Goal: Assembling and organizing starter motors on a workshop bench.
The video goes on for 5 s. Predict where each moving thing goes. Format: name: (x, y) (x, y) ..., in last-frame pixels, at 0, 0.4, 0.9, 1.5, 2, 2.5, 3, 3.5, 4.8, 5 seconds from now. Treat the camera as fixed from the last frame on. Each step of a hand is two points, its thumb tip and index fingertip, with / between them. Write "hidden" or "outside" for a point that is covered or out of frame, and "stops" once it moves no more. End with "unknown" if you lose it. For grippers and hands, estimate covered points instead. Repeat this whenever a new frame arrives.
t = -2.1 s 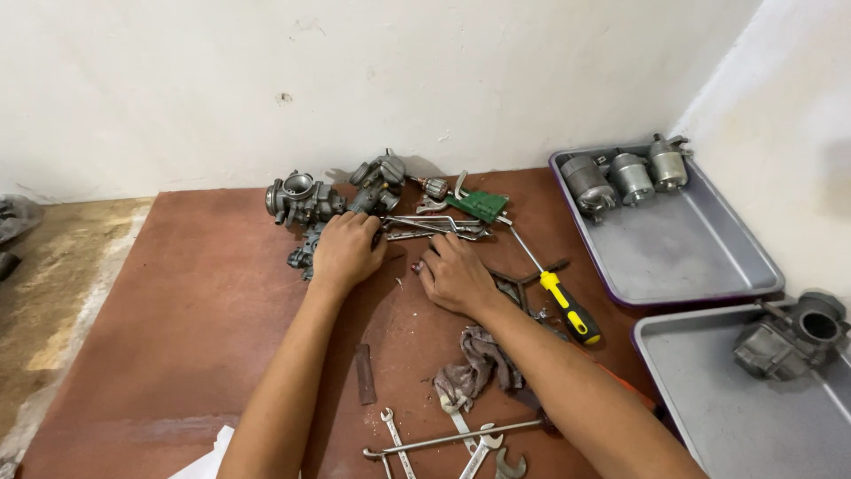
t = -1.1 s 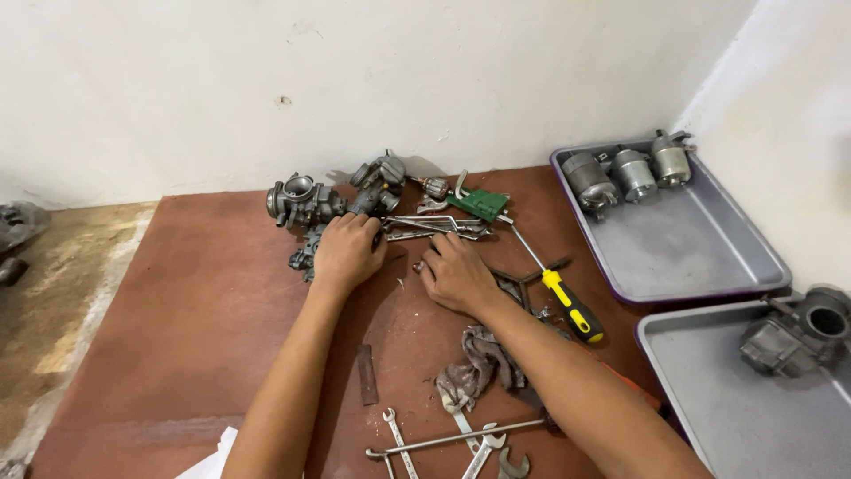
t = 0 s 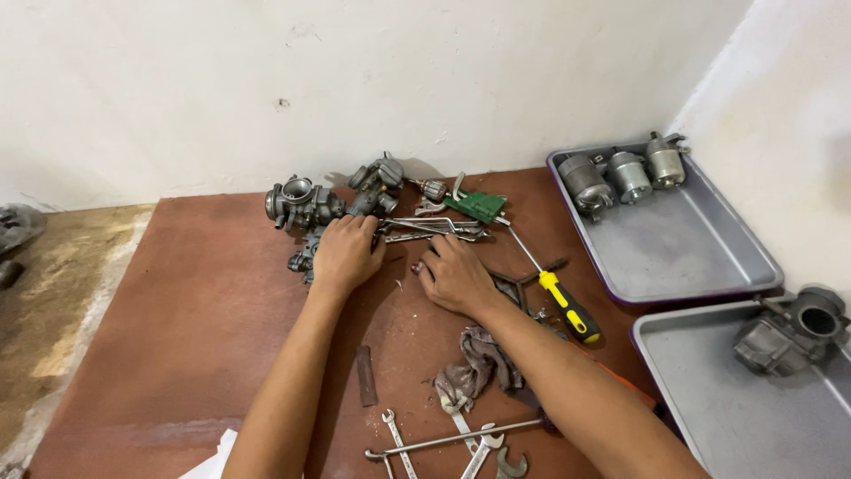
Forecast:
left hand: (383, 236)/(372, 230) (383, 235)/(372, 230) (384, 240)/(374, 229) (386, 249)/(374, 233) (387, 250)/(376, 235) (388, 253)/(377, 242) (383, 250)/(370, 222) (347, 227)/(340, 179) (223, 184)/(269, 182) (220, 186)/(267, 183)
right hand: (423, 265)/(431, 263) (422, 264)/(431, 262) (422, 263)/(432, 263) (422, 265)/(430, 264) (422, 266)/(430, 262) (416, 266)/(429, 261) (411, 271)/(427, 263) (370, 277)/(365, 235) (367, 271)/(356, 236) (368, 271)/(356, 236)

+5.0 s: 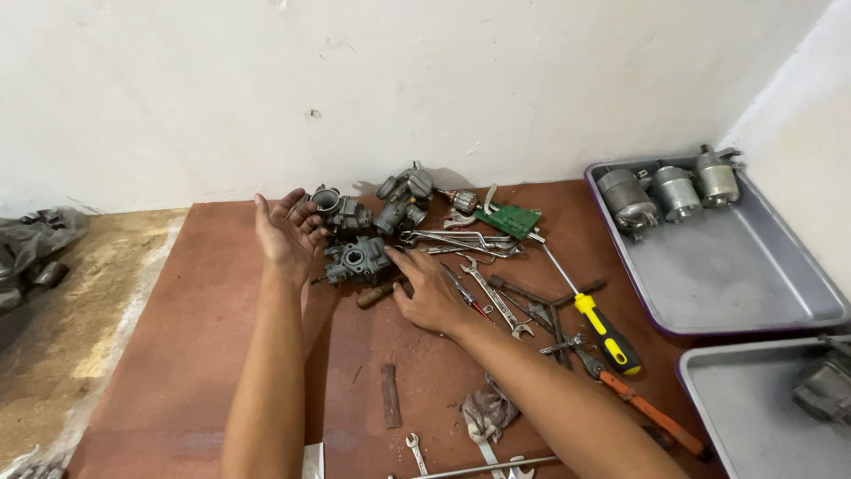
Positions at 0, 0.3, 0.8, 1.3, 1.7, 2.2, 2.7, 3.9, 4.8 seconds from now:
left hand: (253, 197)/(298, 193) (249, 196)/(299, 192) (250, 196)/(299, 193) (249, 197)/(298, 193) (248, 199)/(298, 194) (235, 209)/(265, 208) (221, 224)/(245, 222) (284, 217)/(294, 232) (272, 215)/(294, 237)

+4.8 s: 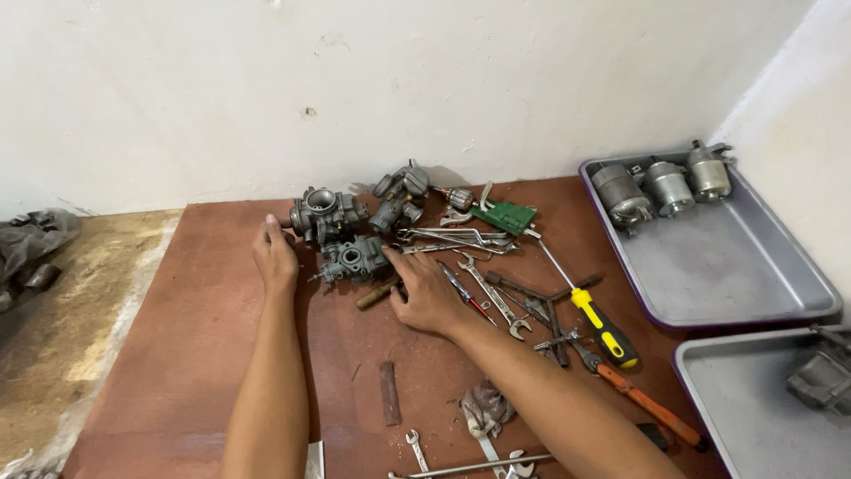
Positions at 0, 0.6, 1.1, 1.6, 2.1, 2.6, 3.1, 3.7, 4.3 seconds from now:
left hand: (269, 216)/(291, 238) (275, 217)/(289, 231) (274, 217)/(288, 236) (276, 217)/(291, 227) (275, 216)/(289, 236) (276, 215)/(290, 234) (273, 214)/(288, 232) (288, 216)/(293, 228) (283, 214)/(296, 224)
right hand: (395, 291)/(383, 249) (383, 293)/(363, 258) (375, 298)/(356, 265) (383, 295)/(357, 272) (389, 290)/(367, 275) (387, 293)/(366, 282) (390, 294)/(373, 282) (393, 290)/(379, 261) (392, 292)/(379, 265)

